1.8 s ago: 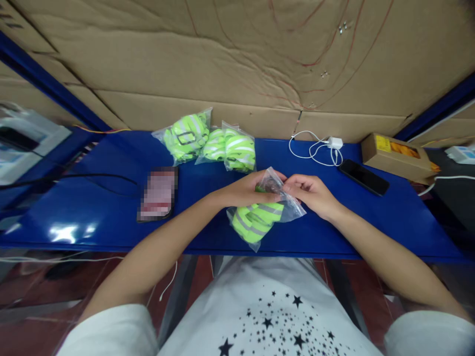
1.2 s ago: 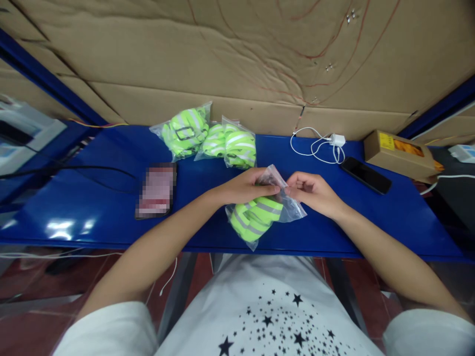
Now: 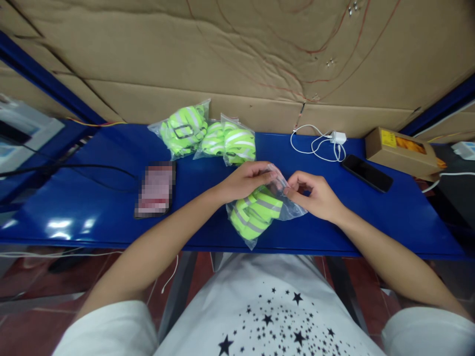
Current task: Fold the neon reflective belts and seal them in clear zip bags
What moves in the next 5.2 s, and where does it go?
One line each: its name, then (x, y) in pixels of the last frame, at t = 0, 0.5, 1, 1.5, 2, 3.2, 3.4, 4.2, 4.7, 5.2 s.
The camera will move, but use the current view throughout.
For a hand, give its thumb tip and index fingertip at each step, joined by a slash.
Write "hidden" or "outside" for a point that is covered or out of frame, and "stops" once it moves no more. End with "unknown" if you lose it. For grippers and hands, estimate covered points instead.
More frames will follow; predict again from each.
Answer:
clear zip bag: (264, 205) (265, 208) (266, 209) (267, 209) (266, 209) (264, 208) (265, 204) (286, 156) (287, 157) (277, 155)
neon reflective belt: (255, 215) (256, 216) (258, 218) (259, 218) (259, 218) (258, 217) (259, 212) (283, 158) (288, 161) (280, 163)
left hand: (283, 175)/(283, 183) (286, 177)/(281, 184) (282, 171)/(284, 174) (282, 171)/(279, 175) (283, 171)/(278, 177) (280, 169)/(275, 176) (274, 161)/(272, 169) (251, 160)/(252, 145) (252, 157)/(255, 147) (274, 168)/(270, 145)
right hand: (283, 191)/(288, 194) (285, 193)/(291, 196) (285, 188)/(290, 193) (284, 187)/(287, 189) (285, 189)/(284, 191) (282, 184)/(285, 190) (286, 184)/(288, 190) (304, 157)/(311, 143) (289, 174)/(304, 143) (288, 180)/(287, 151)

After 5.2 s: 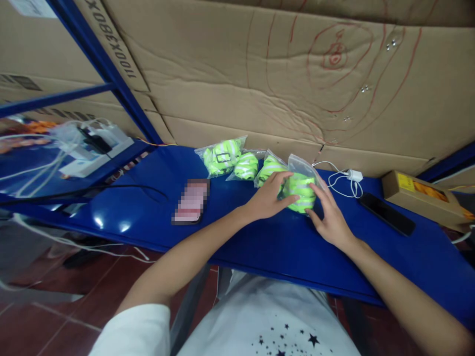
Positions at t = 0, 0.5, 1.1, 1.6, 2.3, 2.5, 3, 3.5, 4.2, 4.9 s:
clear zip bag: (301, 186) (302, 196) (311, 213) (333, 182) (358, 146) (359, 142) (367, 152) (371, 161) stops
neon reflective belt: (300, 192) (301, 198) (310, 211) (326, 189) (360, 146) (337, 165) (325, 181) stops
clear zip bag: (271, 169) (271, 169) (271, 169) (271, 169) (271, 169) (271, 169) (271, 169) (311, 179) (298, 194) (293, 194)
neon reflective belt: (270, 171) (270, 171) (270, 171) (270, 171) (270, 171) (270, 171) (270, 171) (306, 182) (295, 190) (290, 189)
left hand: (297, 196)/(295, 176) (296, 180)/(291, 196) (317, 221)/(307, 222) unknown
right hand: (308, 209)/(310, 183) (311, 223)/(305, 221) (310, 225)/(318, 232) (345, 183)/(337, 199) (382, 119)/(385, 126) (376, 104)/(380, 108) (401, 130)/(416, 121) (341, 177)/(336, 167) (309, 206)/(306, 205) (308, 206)/(307, 206)

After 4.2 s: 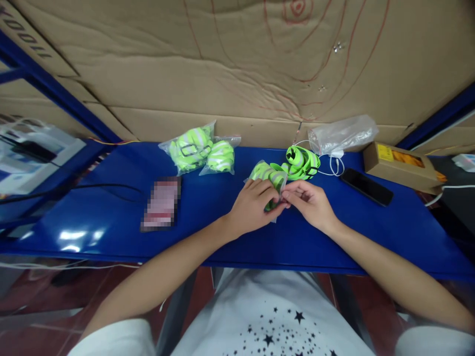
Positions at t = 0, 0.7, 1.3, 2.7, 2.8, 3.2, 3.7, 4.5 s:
clear zip bag: (269, 182) (263, 182) (269, 182) (222, 152) (239, 125) (295, 96) (339, 120) (338, 147)
neon reflective belt: (268, 177) (265, 176) (270, 176) (247, 148) (256, 126) (284, 130) (275, 154) (275, 154)
small zip bag with neon belt: (220, 156) (220, 156) (220, 156) (220, 156) (220, 156) (220, 156) (226, 153) (245, 143)
left hand: (286, 204)/(276, 207) (283, 203)/(279, 204) (275, 201)/(272, 201) unknown
right hand: (283, 194)/(282, 192) (282, 193)/(284, 192) (279, 201)/(286, 203) (268, 129)/(270, 129) (275, 99)/(277, 107) (318, 35)/(320, 54) (372, 92)/(376, 92) (335, 144)/(321, 148)

